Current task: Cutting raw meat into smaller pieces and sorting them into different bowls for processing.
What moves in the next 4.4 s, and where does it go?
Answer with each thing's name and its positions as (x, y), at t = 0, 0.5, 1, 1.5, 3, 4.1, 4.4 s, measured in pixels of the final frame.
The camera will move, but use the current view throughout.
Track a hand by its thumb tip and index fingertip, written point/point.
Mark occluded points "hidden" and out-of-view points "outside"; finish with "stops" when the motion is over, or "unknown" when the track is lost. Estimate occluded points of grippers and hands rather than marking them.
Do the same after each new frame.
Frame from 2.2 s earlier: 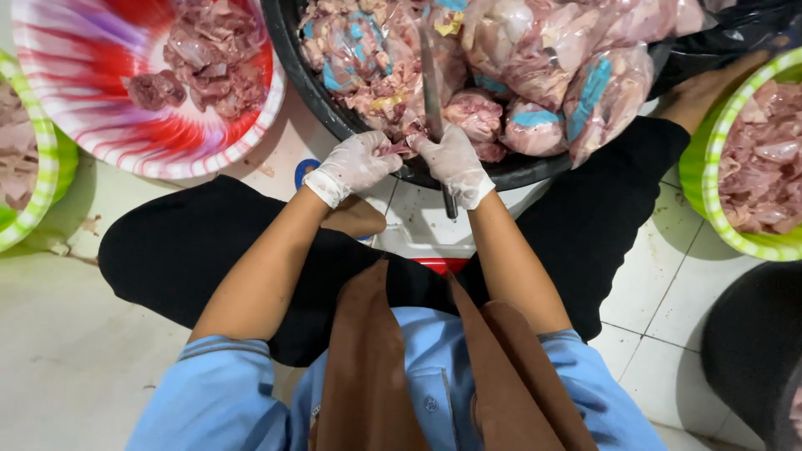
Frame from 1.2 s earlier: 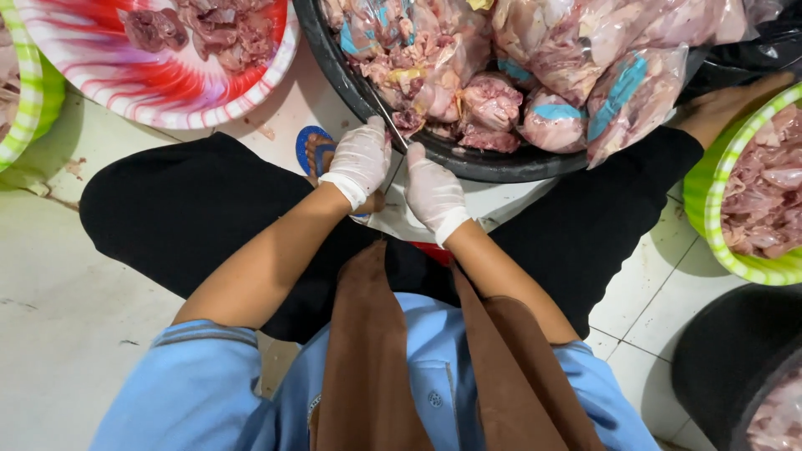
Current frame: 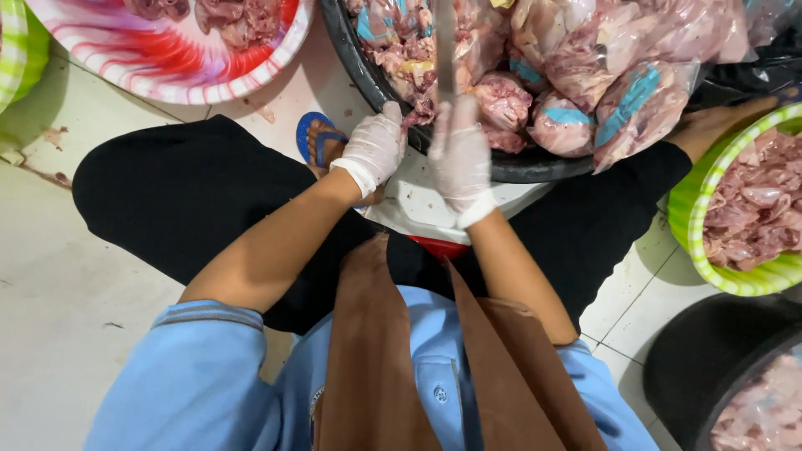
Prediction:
steel knife with metal handle: (446, 85) (419, 141) (421, 149) (439, 135) (621, 130) (546, 112) (555, 114)
small dark pink meat scrap: (409, 120) (396, 114) (380, 106) (360, 96) hidden hidden hidden
long pale pink chicken piece: hidden hidden hidden hidden (508, 108) (465, 98) (466, 98)
left hand: (402, 136)/(390, 124) (400, 138)/(395, 121) (396, 125)/(389, 116) (364, 123)/(382, 99) (498, 104)/(515, 101) (466, 29)/(465, 56) (444, 12)/(478, 36)
right hand: (437, 124)/(442, 117) (428, 173)/(426, 160) (433, 185)/(432, 172) (437, 165)/(443, 160) (602, 143)/(595, 151) (494, 112)/(506, 119) (495, 106)/(508, 117)

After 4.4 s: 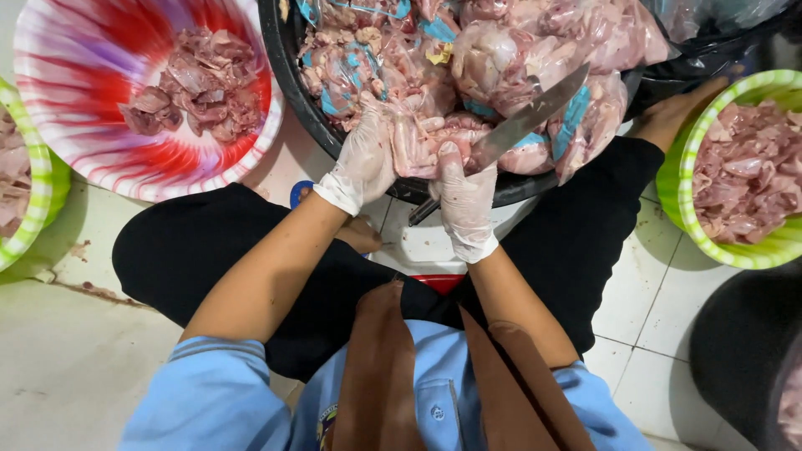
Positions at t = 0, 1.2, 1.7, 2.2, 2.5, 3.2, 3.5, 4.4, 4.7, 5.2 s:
steel knife with metal handle: (497, 142) (447, 164) (415, 162) (435, 158) (453, 151) (425, 150) (452, 134) (478, 136) (461, 145) (440, 140)
long pale pink chicken piece: (416, 145) (415, 151) (408, 152) (409, 158) (418, 162) (416, 178) (410, 180) (427, 163) (419, 154) (380, 183)
left hand: (378, 83)/(412, 95) (396, 143)/(391, 109) (390, 144)/(379, 106) (395, 142)/(396, 113) (402, 147)/(400, 117) (419, 164)/(413, 130) (415, 156)/(415, 131) (432, 189)/(427, 150) (411, 185)/(413, 150) (393, 186)/(393, 179)
right hand: (444, 146)/(458, 153) (440, 169)/(442, 159) (422, 184)/(419, 169) (444, 177)/(441, 168) (470, 155)/(451, 132) (446, 164)/(433, 158) (449, 153)/(438, 139) (444, 144)/(445, 147) (426, 153)/(429, 151) (409, 135)/(413, 144)

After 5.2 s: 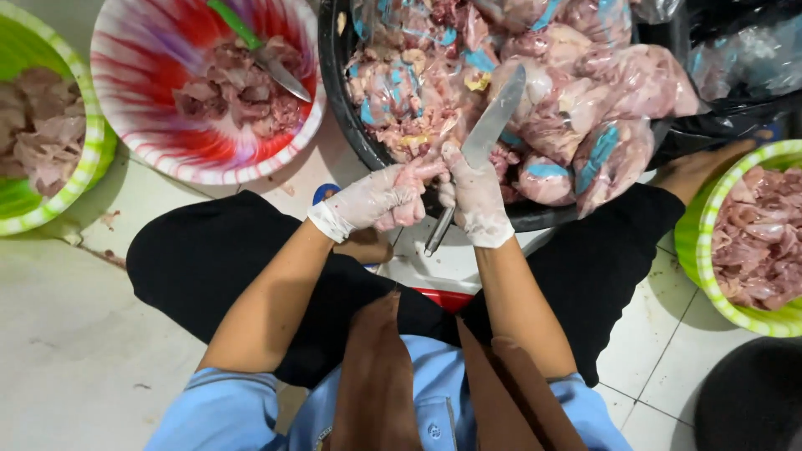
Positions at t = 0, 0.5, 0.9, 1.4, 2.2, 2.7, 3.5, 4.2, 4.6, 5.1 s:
steel knife with metal handle: (474, 155) (426, 156) (443, 160) (447, 158) (433, 177) (445, 167) (393, 159) (388, 166) (395, 179) (387, 164)
long pale pink chicken piece: (411, 188) (380, 177) (394, 171) (401, 173) (412, 171) (362, 148) (370, 143) (373, 138) (373, 146) (369, 148)
left hand: (424, 191)/(425, 185) (394, 166)/(397, 169) (407, 182)/(415, 153) (410, 197)/(413, 157) (419, 198)/(409, 163) (364, 159)/(361, 155) (367, 157)/(362, 152) (373, 154)/(368, 158) (373, 155)/(366, 158) (371, 164)/(370, 169)
right hand: (445, 146)/(447, 156) (422, 169)/(423, 157) (444, 166)/(435, 158) (454, 159)/(430, 170) (436, 164)/(429, 161) (437, 179)/(441, 165) (391, 176)/(394, 175) (392, 187)/(396, 182) (399, 192)/(403, 188) (392, 193)/(394, 179)

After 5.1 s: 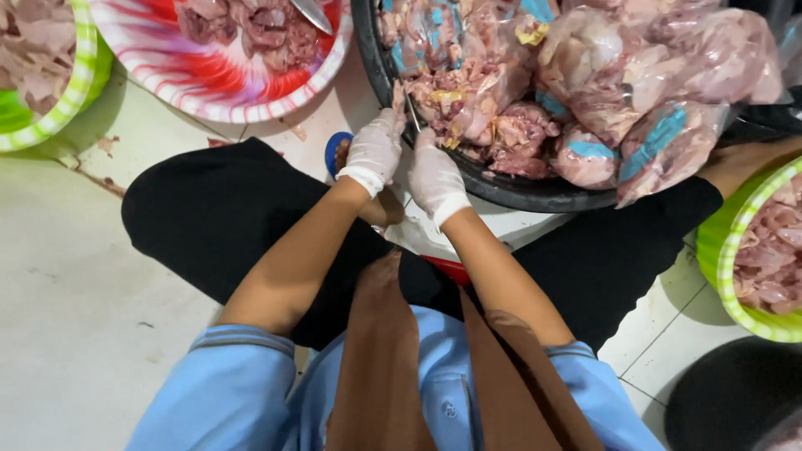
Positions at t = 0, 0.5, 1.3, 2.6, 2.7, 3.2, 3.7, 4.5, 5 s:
steel knife with metal handle: (417, 128) (428, 150) (433, 113) (425, 116) (434, 136) (429, 133) (428, 128) (456, 123) (565, 124)
long pale pink chicken piece: (399, 106) (402, 113) (396, 123) (416, 128) (418, 125) (391, 186) (395, 168) (401, 155) hidden
left hand: (399, 126)/(396, 130) (404, 127)/(396, 132) (391, 128)/(388, 126) (406, 133)/(405, 133) (406, 133)/(404, 131) (417, 151)/(424, 147) (417, 140)/(420, 143) (413, 133)/(422, 124) outside
right hand: (419, 162)/(423, 145) (431, 188)/(434, 174) (432, 147)/(437, 141) (428, 142)/(433, 133) (434, 158)/(440, 146) (430, 159)/(438, 161) (441, 158)/(442, 141) (458, 156)/(461, 141) (559, 152)/(554, 147)

